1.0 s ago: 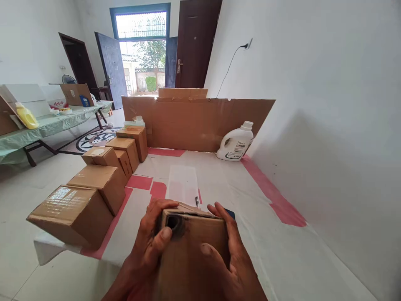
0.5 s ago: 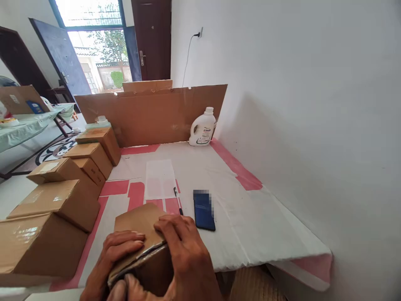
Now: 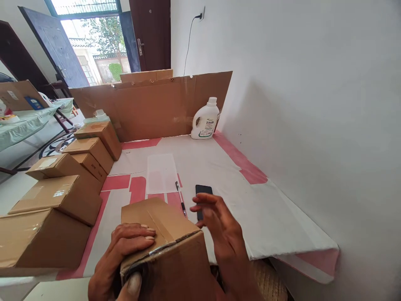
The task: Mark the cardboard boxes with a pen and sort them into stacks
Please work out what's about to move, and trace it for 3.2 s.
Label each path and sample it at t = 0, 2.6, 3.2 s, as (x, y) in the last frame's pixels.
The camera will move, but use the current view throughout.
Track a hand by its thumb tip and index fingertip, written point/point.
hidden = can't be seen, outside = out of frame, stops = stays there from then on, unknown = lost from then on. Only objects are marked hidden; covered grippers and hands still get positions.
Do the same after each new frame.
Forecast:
black and white pen: (180, 198) (174, 184) (174, 198)
right hand: (196, 208)/(189, 202) (180, 197)/(177, 200) (200, 211)/(207, 211)

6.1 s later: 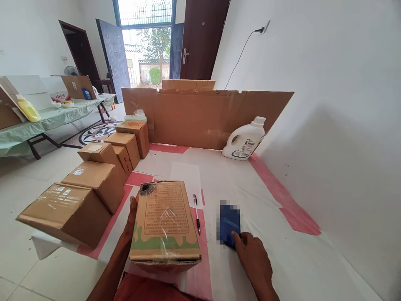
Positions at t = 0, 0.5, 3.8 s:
cardboard box with green print: (173, 239) (174, 234) (265, 154)
right hand: (236, 230)/(237, 239) (178, 265)/(176, 252) (158, 210)/(158, 219)

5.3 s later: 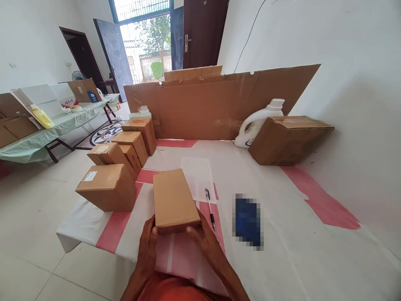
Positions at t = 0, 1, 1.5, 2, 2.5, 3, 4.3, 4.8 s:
plain brown cardboard box: (174, 201) (173, 201) (175, 234) (180, 263) (181, 262) (183, 266) (180, 269) (179, 270)
black and white pen: (210, 208) (210, 208) (210, 208) (210, 208) (210, 208) (210, 208) (228, 249) (217, 241)
left hand: (153, 225)/(158, 213) (147, 205)/(151, 195) (156, 206)/(154, 199) (190, 217)/(181, 215) (187, 217)/(175, 217) (188, 220)/(178, 219) (185, 225)/(178, 215) (185, 224)/(176, 215)
right hand: (190, 224)/(192, 206) (199, 198)/(194, 184) (191, 210)/(187, 204) (200, 230)/(193, 222) (193, 227)/(196, 207) (210, 216)/(212, 219) (199, 223)/(196, 222) (202, 225)/(199, 232)

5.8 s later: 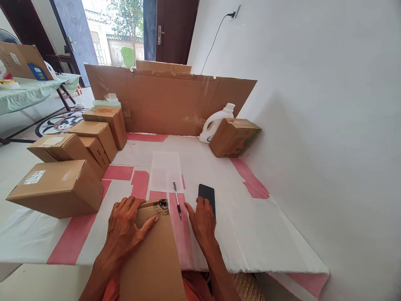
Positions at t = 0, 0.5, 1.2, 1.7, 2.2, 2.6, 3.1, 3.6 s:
plain brown cardboard box: (152, 253) (149, 255) (129, 281) (133, 275) (151, 258) (152, 255) (150, 254) (146, 246)
black smartphone: (207, 201) (205, 203) (165, 241) (168, 239) (186, 232) (203, 216) (204, 217) (200, 217)
left hand: (154, 214)/(147, 208) (153, 213)/(146, 208) (144, 214)/(145, 211) (145, 212)/(145, 208) (149, 207)/(143, 205) (150, 208)/(144, 204) (149, 205)/(146, 199) (112, 229)/(117, 212)
right hand: (189, 203)/(194, 203) (201, 204)/(203, 210) (174, 248)/(157, 243) (191, 236)/(155, 242) (210, 230)/(180, 235) (213, 213)/(209, 225) (211, 219)/(211, 225) (183, 242)/(174, 227)

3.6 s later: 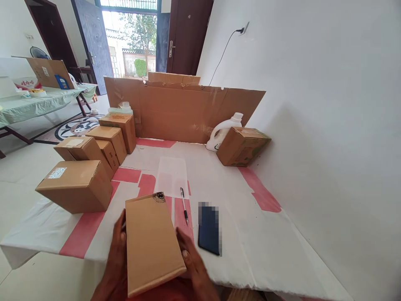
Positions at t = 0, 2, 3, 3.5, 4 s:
plain brown cardboard box: (152, 242) (221, 174) (267, 160) (260, 160) (260, 160)
right hand: (188, 246)/(179, 231) (229, 182)/(230, 170) (264, 173)/(265, 173) unknown

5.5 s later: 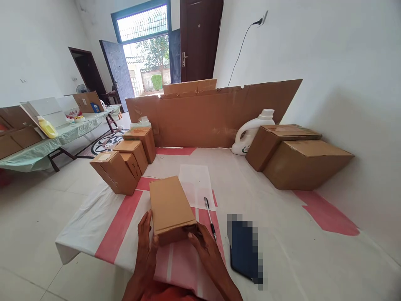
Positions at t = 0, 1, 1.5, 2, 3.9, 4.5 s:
cardboard box with white label: (171, 209) (199, 250) (191, 231) (197, 273) (183, 257) (182, 257)
black and white pen: (210, 217) (210, 217) (210, 217) (210, 217) (262, 202) (210, 216)
left hand: (155, 232)/(150, 214) (165, 234)/(166, 218) (176, 238)/(171, 212) (173, 231)/(169, 216) (169, 237)/(163, 206) (167, 232)/(160, 204)
right hand: (192, 231)/(188, 220) (217, 229)/(213, 207) (187, 240)/(200, 218) (218, 216)/(207, 219) (234, 191)/(226, 195) (209, 227)/(212, 226)

